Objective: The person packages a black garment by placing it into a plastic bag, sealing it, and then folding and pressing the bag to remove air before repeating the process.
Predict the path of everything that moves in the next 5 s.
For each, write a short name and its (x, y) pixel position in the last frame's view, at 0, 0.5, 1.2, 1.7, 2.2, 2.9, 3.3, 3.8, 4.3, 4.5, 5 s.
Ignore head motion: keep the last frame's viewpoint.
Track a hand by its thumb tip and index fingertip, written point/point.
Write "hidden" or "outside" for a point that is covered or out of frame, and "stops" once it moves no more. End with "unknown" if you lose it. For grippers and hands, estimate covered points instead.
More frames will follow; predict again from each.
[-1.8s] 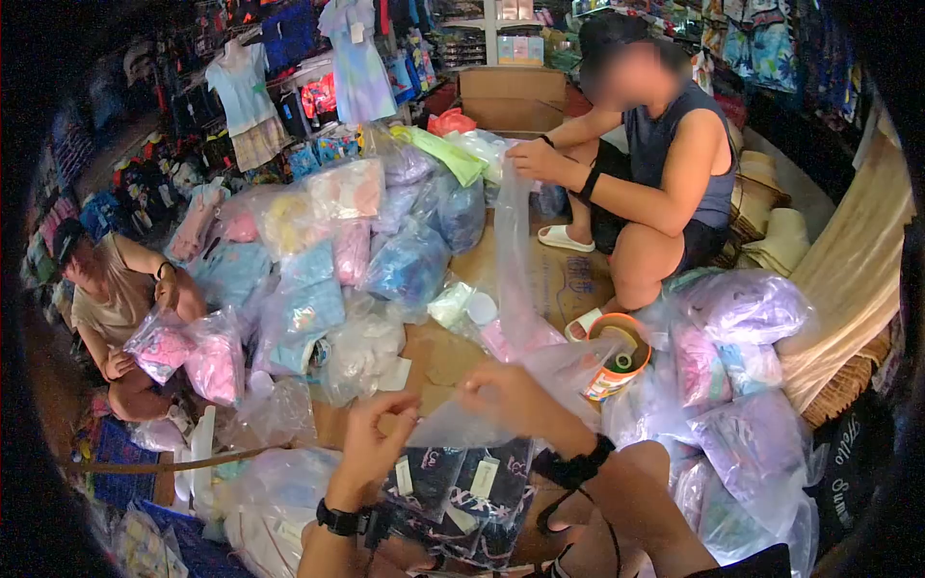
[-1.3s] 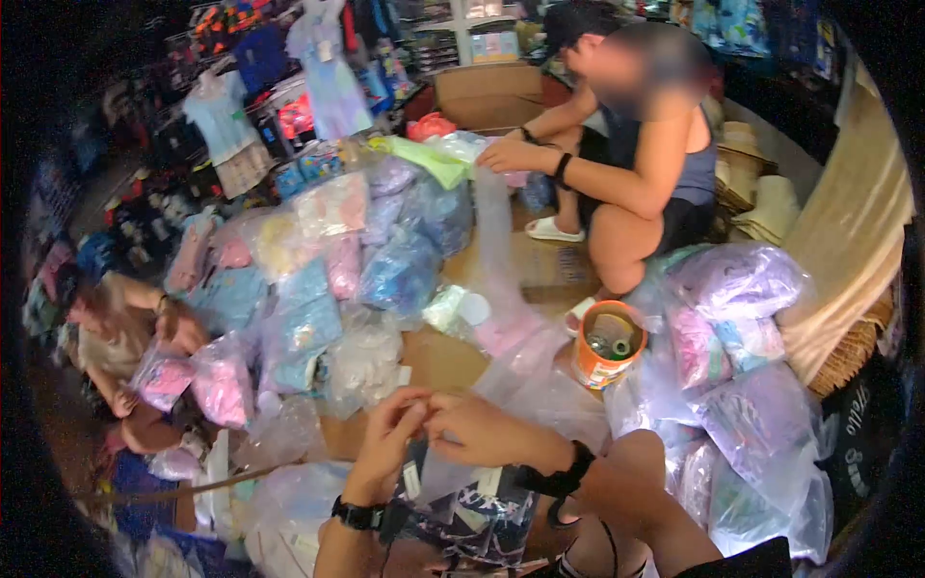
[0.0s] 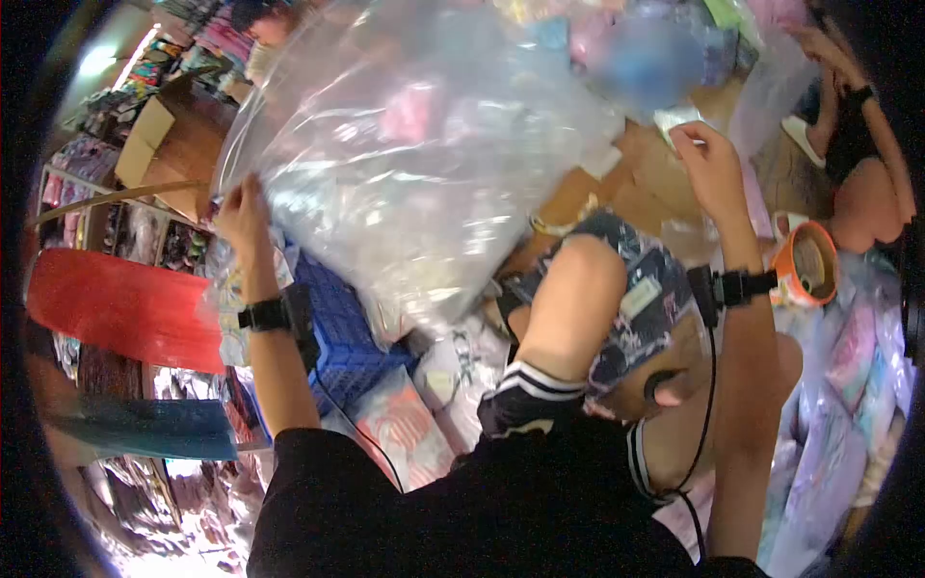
large clear plastic bag: (419, 159) (371, 295) (397, 256) stops
bagged black garment with pink lettering: (600, 228) (600, 228) (600, 228) (560, 217) (609, 231) (703, 148) (686, 128) (735, 87) (744, 90) (736, 140) (719, 156)
left hand: (249, 173)/(257, 179) (278, 315)/(274, 316) (392, 172)/(381, 152) (554, 205)/(557, 197) (640, 222)/(640, 181) (657, 192)/(654, 199) (659, 166)/(661, 142) (669, 193)/(669, 184) (633, 176)/(633, 170) (647, 175)/(647, 150) (665, 173)/(661, 172)
right hand: (674, 134)/(672, 130) (687, 281)/(694, 284) (598, 299)/(599, 303) (608, 286)/(610, 281) (684, 219)/(689, 218) (750, 171)/(746, 175) (698, 167)/(698, 164) (696, 192)/(697, 188) (796, 133)/(791, 141) (784, 133)/(780, 140) (796, 130)/(783, 137)

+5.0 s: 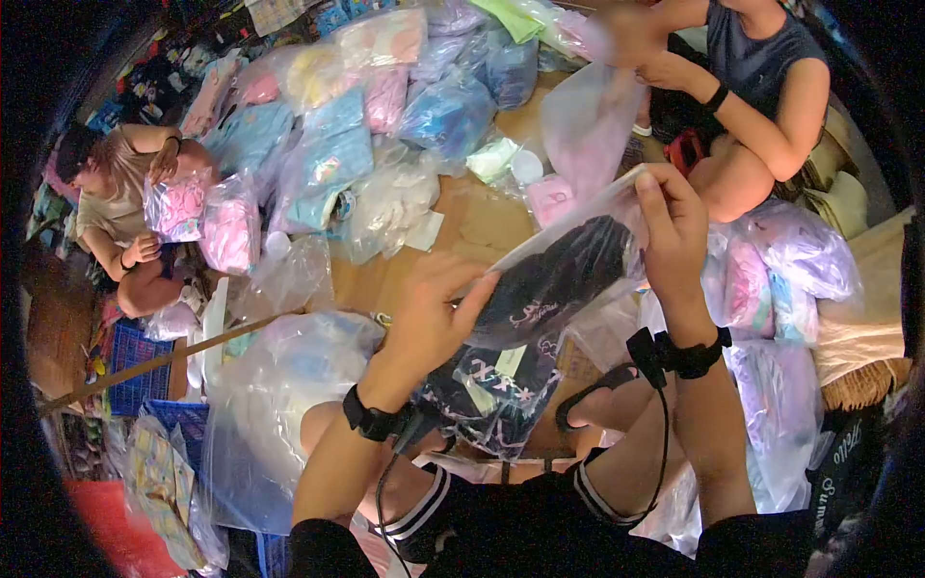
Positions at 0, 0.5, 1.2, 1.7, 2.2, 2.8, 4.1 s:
bagged black garment with pink lettering: (556, 279) (574, 253) (539, 279) (551, 290) (567, 259) (568, 256) (584, 244)
left hand: (494, 281)/(490, 277) (463, 294)/(459, 291) (501, 305)/(494, 311) (521, 322)/(514, 307) (500, 293)/(498, 268) (459, 295)/(459, 281) (443, 289)/(439, 280)
right hand: (642, 176)/(625, 185) (684, 161)/(671, 168) (591, 197)/(583, 201) (569, 208)/(564, 213) (642, 180)/(626, 189) (691, 164)/(674, 160) (703, 159)/(692, 149)

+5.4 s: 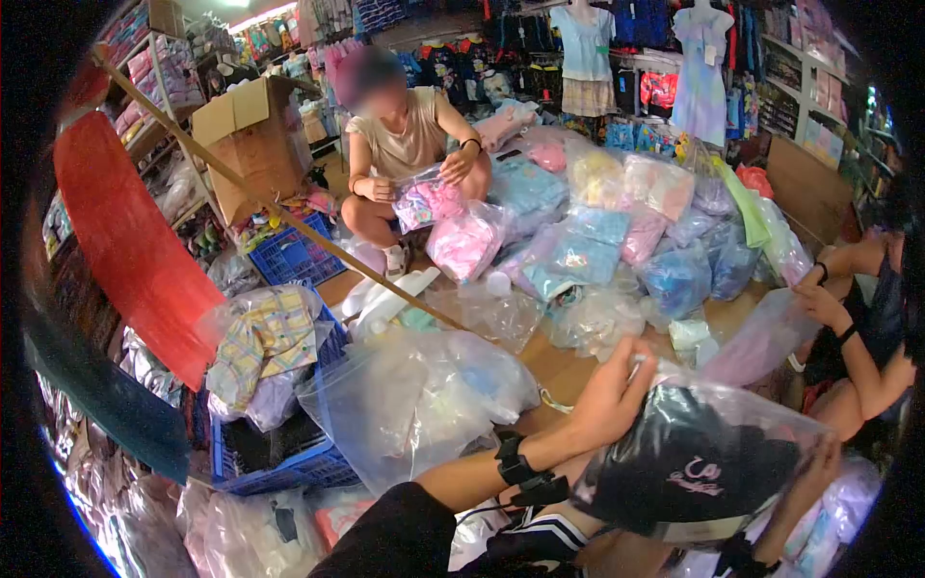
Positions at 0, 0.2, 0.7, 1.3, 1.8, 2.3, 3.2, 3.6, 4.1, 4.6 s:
bagged black garment with pink lettering: (694, 462) (653, 485) (668, 473) (660, 473) (639, 478) (647, 482) stops
left hand: (655, 362)/(646, 357) (611, 408)/(604, 400) (616, 406)/(609, 400) (620, 419)/(613, 407) (600, 417)/(603, 411) (604, 412)/(600, 415) (603, 397)/(601, 403) (594, 396)/(593, 400) (597, 395)/(597, 398) (593, 417)/(591, 427)
right hand: (827, 439)/(824, 429) (757, 459)/(754, 458) (602, 478)/(637, 431) (614, 454)/(636, 415) (612, 414)/(611, 407) (628, 422)/(634, 405) (667, 422)/(666, 418) (727, 436)/(727, 436) (757, 440)/(755, 446) (755, 453)/(742, 449)

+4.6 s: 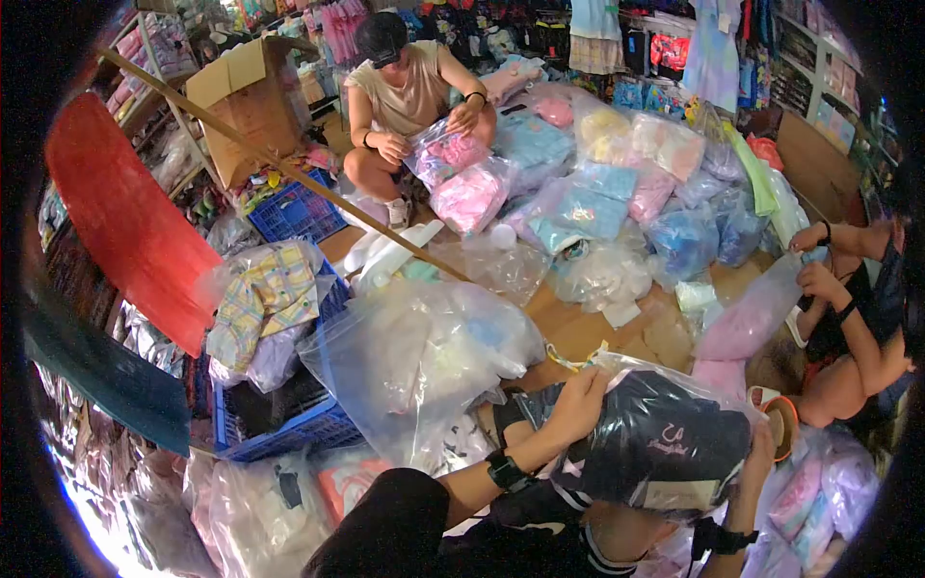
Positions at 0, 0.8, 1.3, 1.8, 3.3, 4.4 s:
bagged black garment with pink lettering: (665, 441) (641, 451) (647, 441) (648, 439) (645, 472) (662, 457)
left hand: (605, 371)/(602, 382) (631, 445)/(651, 404) (638, 439)/(654, 396) (641, 434)/(656, 399) (642, 483)/(643, 456) (635, 490)/(656, 456)
right hand: (765, 421)/(751, 416) (631, 461)/(663, 420) (646, 445)/(667, 411) (659, 449)/(681, 418) (666, 465)/(679, 459) (643, 501)/(675, 466)

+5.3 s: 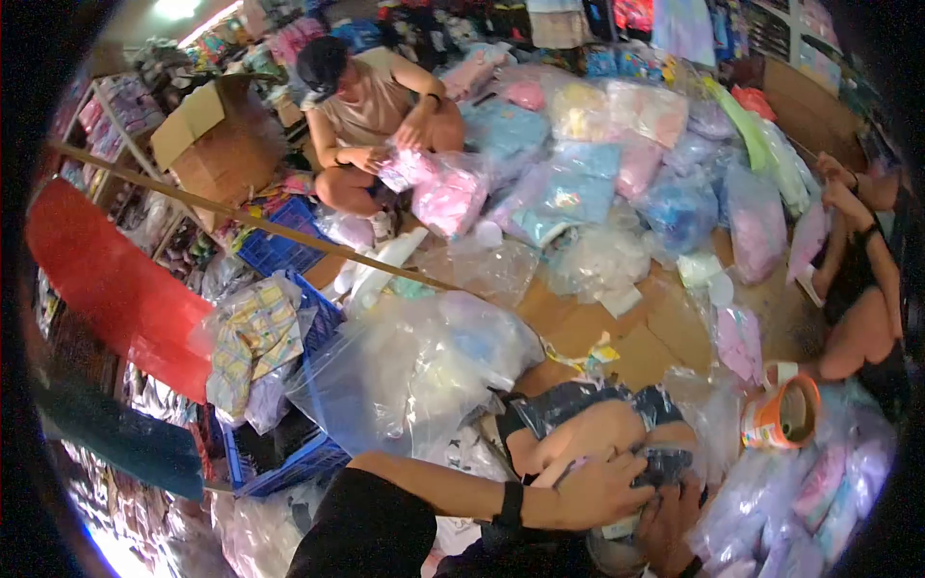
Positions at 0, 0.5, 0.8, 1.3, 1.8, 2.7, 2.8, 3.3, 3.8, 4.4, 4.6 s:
bagged black garment with pink lettering: (650, 484) (644, 483) (647, 486) (639, 497) (638, 474) (627, 484) (621, 479) (613, 475) (621, 468) (632, 471) (634, 469)
left hand: (633, 503)/(640, 491) (642, 496)/(638, 489) (639, 498)/(645, 485) (605, 498)/(615, 451) (553, 514)/(561, 504) (643, 473)/(653, 446) (645, 470)/(654, 445) (644, 467)/(652, 450) (593, 530)/(637, 471) (608, 518)/(626, 488) (610, 516)/(627, 489)
right hand: (637, 510)/(661, 486) (654, 493)/(663, 481) (656, 500)/(673, 485) (680, 517)/(701, 480) (703, 522)/(702, 507) (651, 481)/(670, 455) (661, 475)/(672, 454) (659, 468)/(669, 451) (611, 536)/(657, 460) (628, 513)/(645, 482) (627, 510)/(647, 479)

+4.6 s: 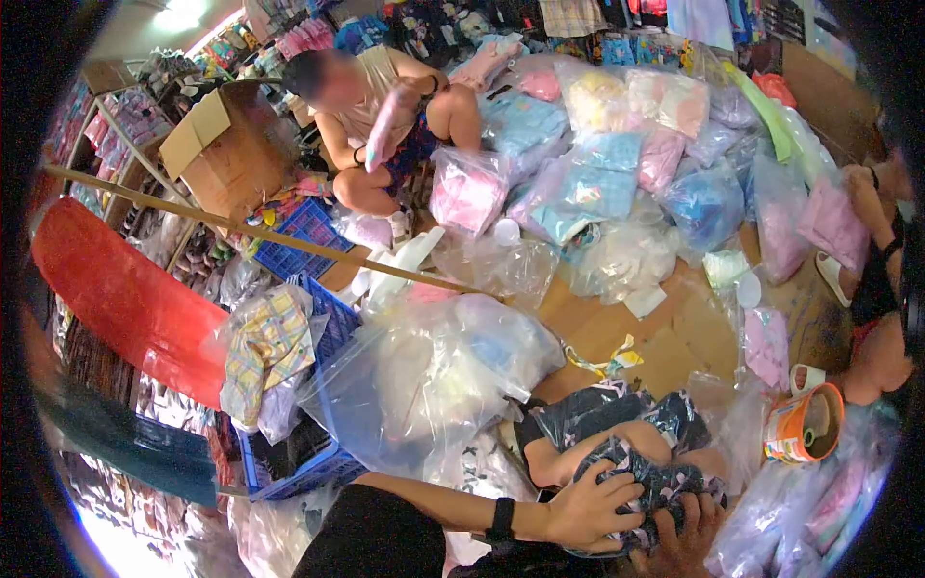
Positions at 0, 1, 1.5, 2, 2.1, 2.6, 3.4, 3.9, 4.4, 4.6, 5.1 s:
bagged black garment with pink lettering: (647, 499) (652, 499) (635, 502) (639, 521) (671, 497) (702, 436) (636, 434) (642, 349) (668, 354) stops
bagged black garment with pink star pattern: (676, 419) (676, 419) (676, 419) (676, 419) (676, 419) (676, 419) (676, 419) (676, 419) (676, 419) (676, 449) (710, 461)
left hand: (619, 545)/(638, 519) (635, 535)/(645, 513) (552, 503)/(588, 478) (574, 526)/(616, 496) (597, 498)/(623, 455) (636, 352)/(642, 363) (596, 369)/(589, 372) (557, 330)/(560, 340) (624, 450)/(617, 443) (632, 436)/(620, 434) (692, 421)/(694, 426)
right hand: (636, 542)/(660, 511) (652, 528)/(666, 506) (721, 539)/(727, 517) (711, 517)/(720, 498) (741, 512)/(749, 485) (772, 396)/(771, 373) (781, 435)/(777, 422) (784, 451)/(788, 437) (785, 452)/(795, 435) (773, 460)/(788, 436) (781, 458)/(794, 434)

